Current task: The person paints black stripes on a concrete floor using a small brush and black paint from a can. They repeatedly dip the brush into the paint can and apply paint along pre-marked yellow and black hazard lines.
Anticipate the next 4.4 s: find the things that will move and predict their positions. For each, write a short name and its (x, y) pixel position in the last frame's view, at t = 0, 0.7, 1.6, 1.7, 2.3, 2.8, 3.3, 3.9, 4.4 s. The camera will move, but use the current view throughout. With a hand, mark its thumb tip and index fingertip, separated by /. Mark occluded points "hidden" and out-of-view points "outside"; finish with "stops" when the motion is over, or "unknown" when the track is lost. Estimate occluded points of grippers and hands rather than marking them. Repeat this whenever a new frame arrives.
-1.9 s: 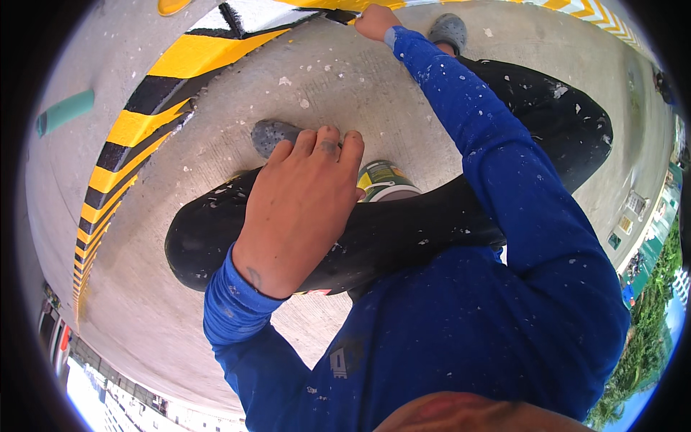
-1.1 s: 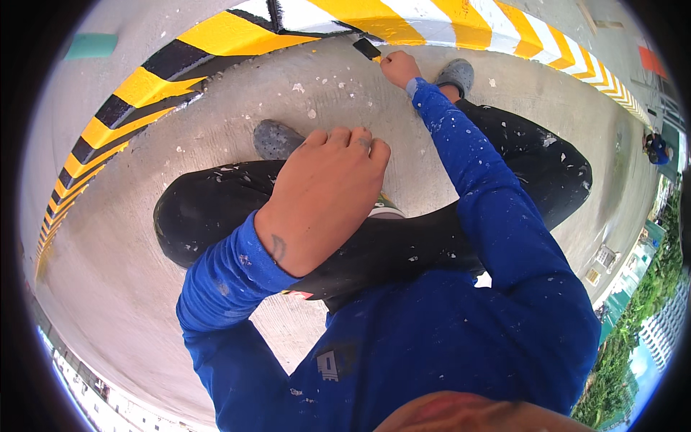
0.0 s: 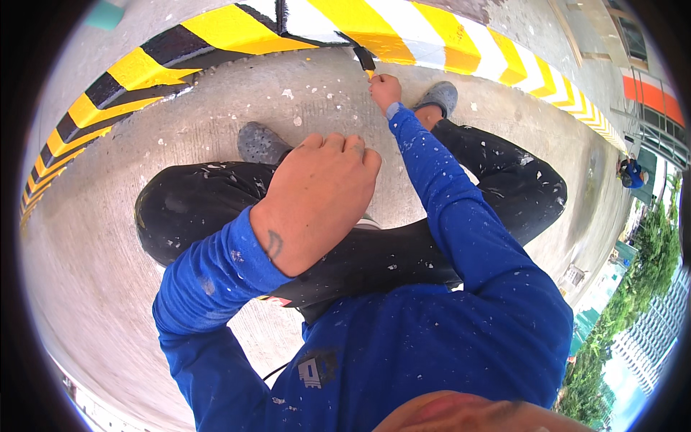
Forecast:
small paintbrush with yellow handle: (369, 71) (370, 74) (175, 149) (164, 185) (179, 189) (184, 171) (179, 187) (183, 169) (202, 135)
left hand: (353, 184)/(355, 167) (348, 199)/(353, 164) (471, 166)/(477, 147) (483, 151)/(488, 131) (531, 79)/(531, 67) (518, 87)/(522, 78) (528, 102)/(532, 99) (489, 193)/(509, 174) (416, 180)/(428, 137)
right hand: (373, 74)/(370, 81) (372, 79)/(366, 84) (188, 130)/(173, 137) (165, 158)/(157, 172) (174, 171)/(172, 178) (185, 151)/(174, 164) (175, 169)/(170, 167) (185, 159)/(183, 149) (223, 120)/(215, 113)

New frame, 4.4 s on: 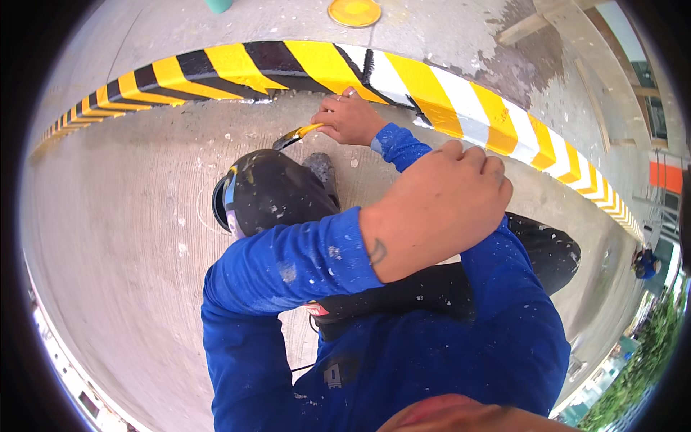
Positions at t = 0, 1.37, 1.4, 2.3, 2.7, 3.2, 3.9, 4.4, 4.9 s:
small paintbrush with yellow handle: (299, 133) (440, 158) (440, 158) (437, 151) (439, 153) (439, 156) (426, 140) (429, 143) (437, 157)
left hand: (473, 211)/(488, 182) (373, 172)/(369, 170) stops
right hand: (322, 129)/(316, 121) (438, 161)/(443, 158) (438, 160)/(443, 158) (436, 158)/(440, 154) (437, 158)/(442, 155) (437, 156)/(443, 153) (424, 149)/(425, 149) (427, 152)/(426, 152) (437, 157)/(439, 156)

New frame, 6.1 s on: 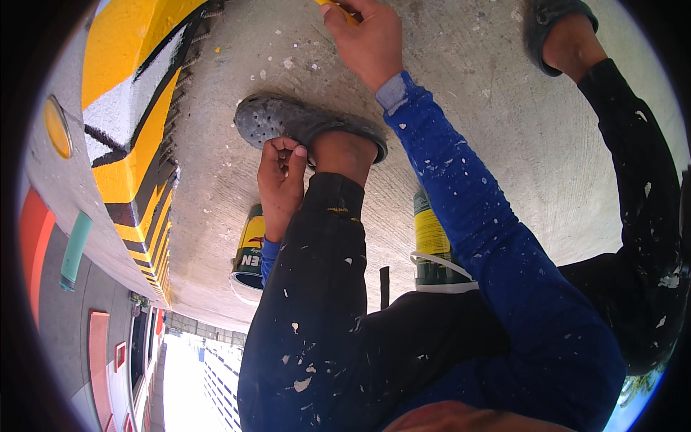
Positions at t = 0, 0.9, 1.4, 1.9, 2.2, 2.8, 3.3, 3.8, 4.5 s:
small paintbrush with yellow handle: (327, 3) (307, 6) (288, 8) (274, 14) (282, 22) (347, 14) (348, 13) (353, 11) outside
right hand: (332, 10)/outside (322, 18)/(324, 2) (313, 24)/(315, 6) (298, 31)/(300, 14) (307, 42)/(309, 26) (362, 37)/(365, 22) (365, 37)/(367, 21) (368, 35)/(372, 20) (353, 3)/outside

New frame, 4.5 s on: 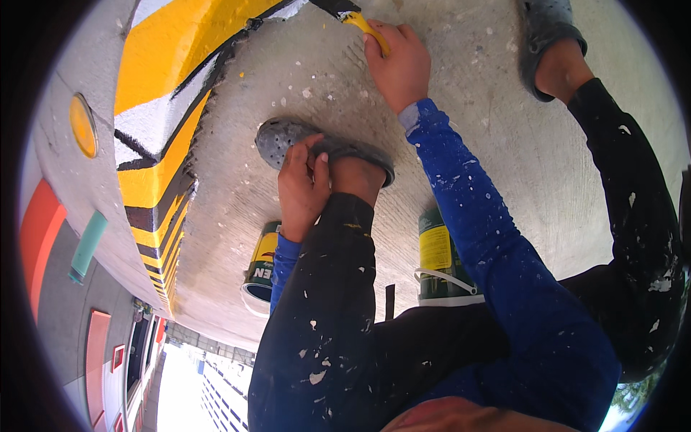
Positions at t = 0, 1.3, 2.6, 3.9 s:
small paintbrush with yellow handle: (353, 17) (333, 22) (352, 19) (354, 21)
right hand: (366, 39)/(370, 24) (344, 41)/(345, 27) (370, 32)/(370, 18) (365, 31)/(366, 18)

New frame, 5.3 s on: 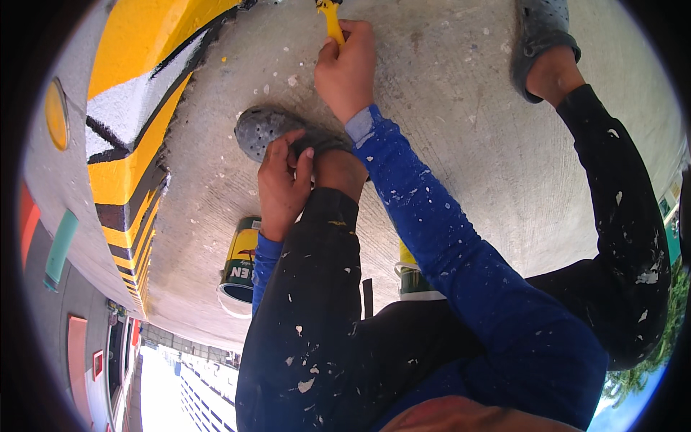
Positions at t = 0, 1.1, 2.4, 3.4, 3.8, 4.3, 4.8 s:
small paintbrush with yellow handle: (328, 9) (327, 15) (316, 24) (323, 14) (330, 13) (284, 38) (325, 5)
right hand: (327, 46)/(339, 29) (334, 49)/(344, 34) (332, 49)/(336, 34) (339, 36)/(341, 23) (341, 37)/(344, 23) (308, 62)/(305, 46) (365, 17)/(348, 2)

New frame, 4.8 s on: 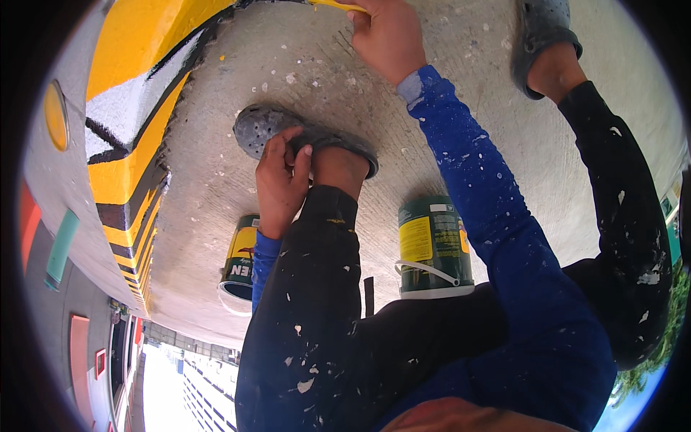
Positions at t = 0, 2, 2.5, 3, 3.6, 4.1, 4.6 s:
small paintbrush with yellow handle: (322, 2) (314, 24) (303, 24) (272, 24) (304, 16) (314, 22) (310, 53)
left hand: (306, 149)/(297, 136) (307, 151)/(298, 134) (307, 149)/(299, 132) (307, 148)/(298, 131) (306, 149)/(298, 133) (306, 148)/(298, 132) (311, 141)/(303, 123)
right hand: (362, 14)/outside (326, 53)/(325, 42) (315, 54)/(310, 47) (289, 55)/(287, 47) (312, 40)/(314, 32) (323, 48)/(330, 34) (342, 82)/(336, 63)

